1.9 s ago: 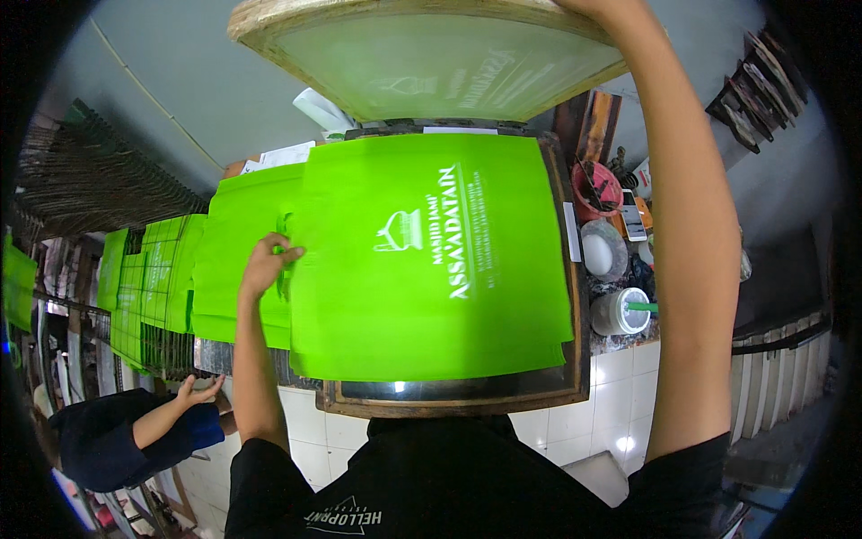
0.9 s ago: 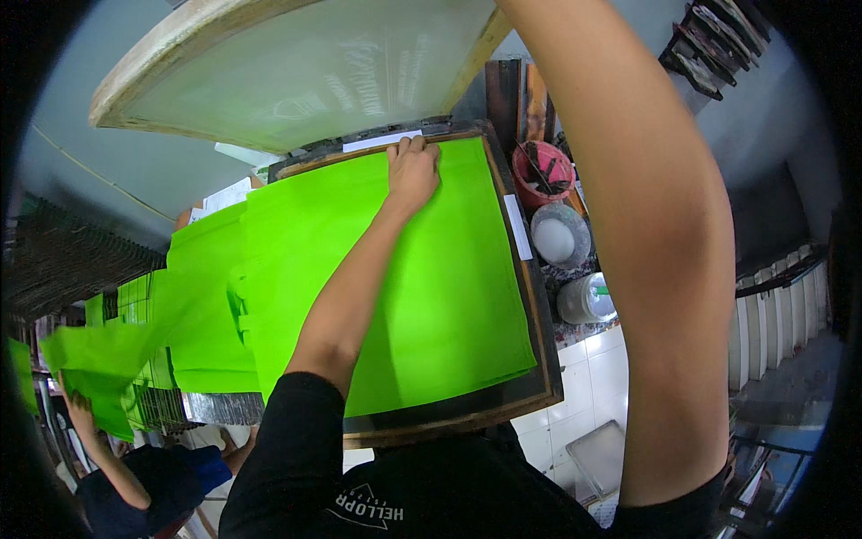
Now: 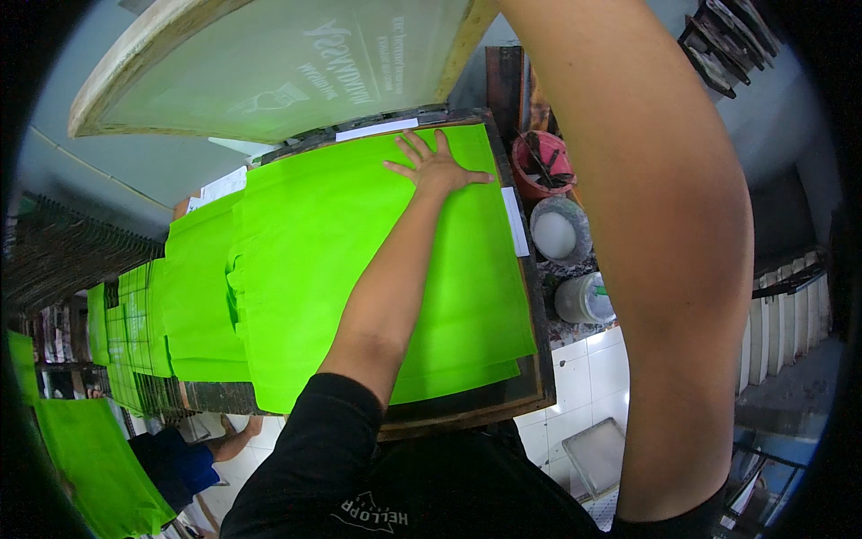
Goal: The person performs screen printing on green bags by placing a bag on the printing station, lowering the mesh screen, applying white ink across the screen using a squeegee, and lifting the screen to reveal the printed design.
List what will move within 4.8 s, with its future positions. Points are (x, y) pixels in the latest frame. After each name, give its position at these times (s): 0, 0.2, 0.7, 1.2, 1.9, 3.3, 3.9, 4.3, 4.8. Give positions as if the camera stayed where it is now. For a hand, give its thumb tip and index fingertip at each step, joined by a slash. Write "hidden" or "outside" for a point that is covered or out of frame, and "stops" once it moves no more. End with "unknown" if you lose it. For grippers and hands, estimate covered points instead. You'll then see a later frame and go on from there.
wooden screen printing frame: (296, 70) (302, 67) (308, 111) (360, 256) (363, 247) (361, 258) (361, 258) (323, 241) (317, 79)
metal squeegee: hidden hidden (216, 41) (362, 309) (360, 253) (356, 252) (379, 344) (301, 269) hidden
left hand: (489, 181)/(435, 130) (493, 179)/(438, 127) (452, 173)/(439, 147) (375, 381)/(388, 377) (371, 393)/(382, 381) (316, 264)/(309, 254) (338, 386)/(294, 336) (228, 378)/(149, 322) (266, 298)/(250, 289)
right hand: outside outside (295, 9)/outside (391, 313)/(404, 305) (383, 257)/(391, 249) (365, 261)/(402, 243) (408, 356)/(409, 345) (385, 285)/(380, 275) outside

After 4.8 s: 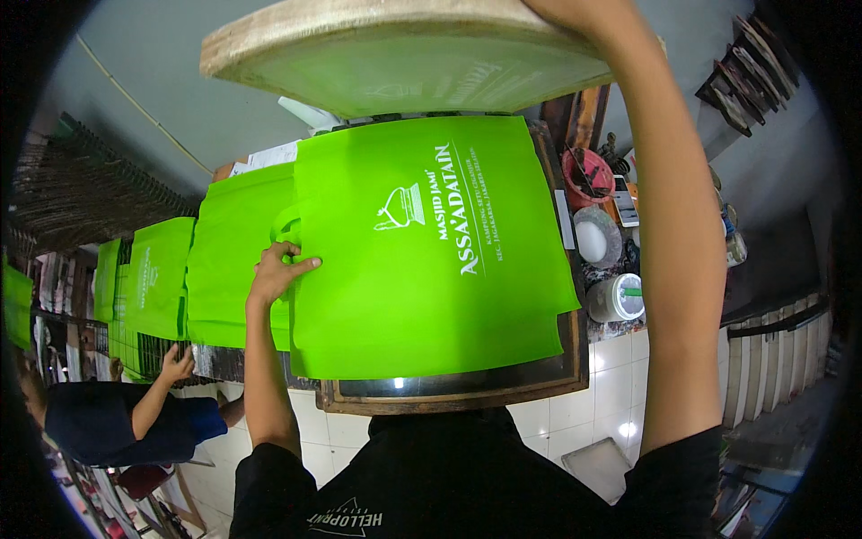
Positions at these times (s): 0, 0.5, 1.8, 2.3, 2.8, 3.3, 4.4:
wooden screen printing frame: (424, 61) (417, 52) (418, 44) (419, 46) (413, 48) (438, 220) (436, 221)
metal squeegee: hidden hidden hidden hidden hidden (436, 274) (425, 129)
green bag: (431, 249) (304, 261) (121, 310) stops
green bag: hidden (463, 247) (444, 247) (438, 249) (426, 252) (416, 261) (416, 261)
left hand: (316, 262)/(295, 253) (239, 235)/(212, 227) (541, 190)/(499, 139) (540, 183)/(494, 133) (536, 171)/(492, 122) (422, 345)/(432, 346) (415, 355)/(438, 346)
right hand: outside outside outside outside outside (466, 290)/(471, 281) (438, 133)/(444, 123)

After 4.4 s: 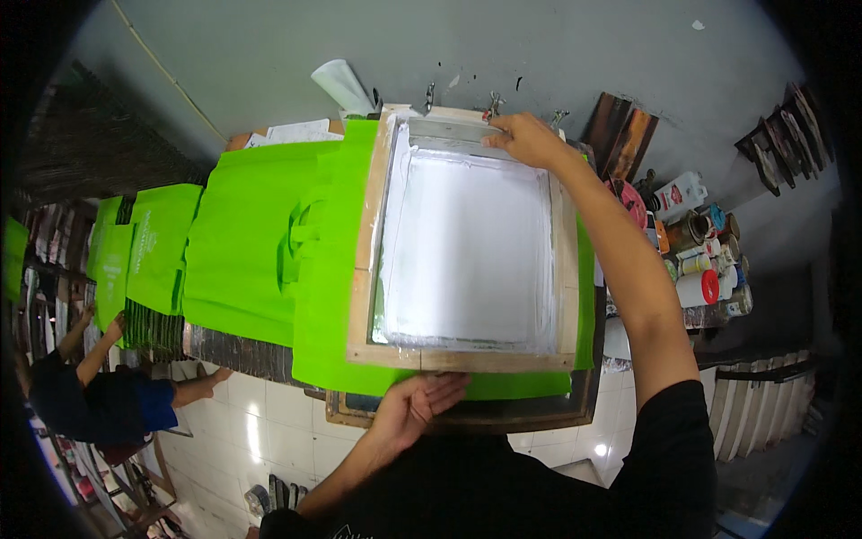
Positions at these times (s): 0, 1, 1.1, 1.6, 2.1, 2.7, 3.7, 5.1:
wooden screen printing frame: (469, 236) (469, 241) (469, 241) (469, 241) (476, 207) (498, 55) (473, 50) (478, 66)
metal squeegee: (471, 135) (467, 218) (468, 245) (460, 342) (493, 240) hidden hidden hidden
green bag: (438, 267) (438, 267) (438, 267) (438, 267) (438, 267) (454, 266) (105, 231) (105, 231)
left hand: (432, 378)/(454, 369) (425, 218)/(418, 207) (425, 246)/(417, 235) (410, 365)/(402, 321) (342, 345)/(218, 232) (329, 250)/(310, 249) (566, 224)/(535, 160) (596, 177)/(557, 135)
right hand: (486, 142)/(492, 132) (471, 229)/(504, 221) (471, 255)/(506, 249) (481, 353)/(497, 343) (581, 270)/(592, 254) outside outside outside

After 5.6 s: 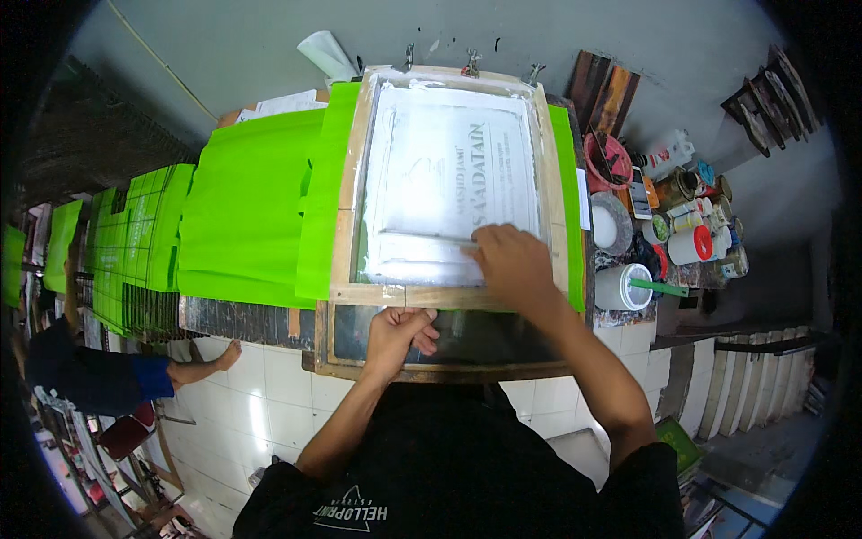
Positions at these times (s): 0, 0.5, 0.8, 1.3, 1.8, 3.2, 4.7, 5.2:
wooden screen printing frame: (448, 182) (452, 184) (452, 184) (446, 182) (446, 182) (449, 132) hidden hidden
metal squeegee: (444, 243) (443, 270) (451, 135) (447, 85) (448, 117) (448, 153) hidden hidden
left hand: (430, 310)/(433, 320) (431, 319)/(429, 332) (426, 326)/(426, 336) (413, 274)/(430, 274) (414, 120)/(403, 113) (315, 241)/(219, 167) (284, 269)/(282, 255) (315, 259)/(321, 233)
right hand: (470, 250)/(485, 247) (472, 280)/(471, 271) (465, 146)/(473, 140) (451, 90)/(474, 78) (449, 130)/(483, 124) (532, 175)/(539, 150) unknown

